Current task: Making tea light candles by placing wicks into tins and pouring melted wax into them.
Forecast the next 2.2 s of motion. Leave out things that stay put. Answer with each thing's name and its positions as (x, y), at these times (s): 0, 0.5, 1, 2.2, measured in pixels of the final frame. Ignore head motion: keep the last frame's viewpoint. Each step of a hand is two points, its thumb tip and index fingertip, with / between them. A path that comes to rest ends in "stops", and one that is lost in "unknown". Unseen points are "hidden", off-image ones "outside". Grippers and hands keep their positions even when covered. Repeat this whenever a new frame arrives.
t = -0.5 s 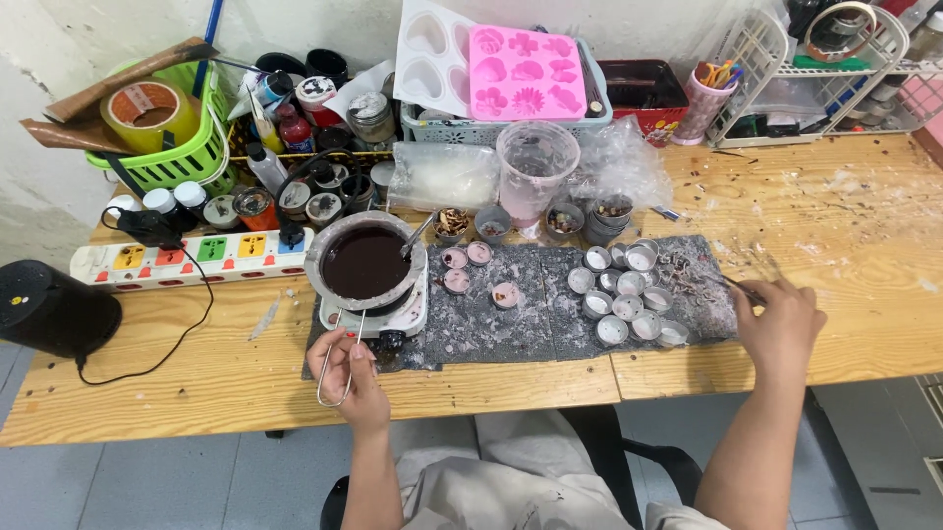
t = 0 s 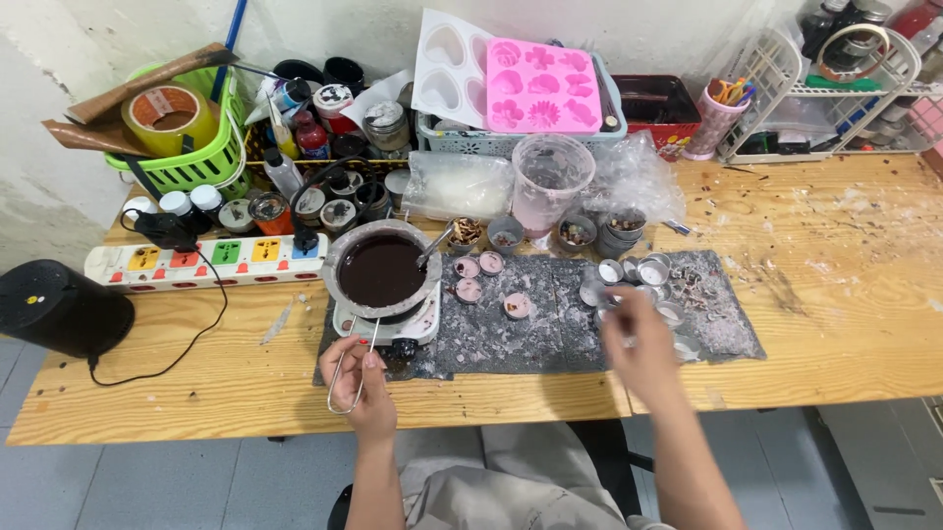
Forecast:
metal stirring spoon: (433, 244) (433, 244) (433, 244) (391, 284)
left hand: (370, 354)/(356, 340) (385, 355)/(368, 335) (352, 349)/(348, 326) (283, 332)/(231, 320)
right hand: (606, 318)/(607, 294) (533, 315)/(540, 294) (520, 299)/(530, 274) (432, 318)/(407, 299)

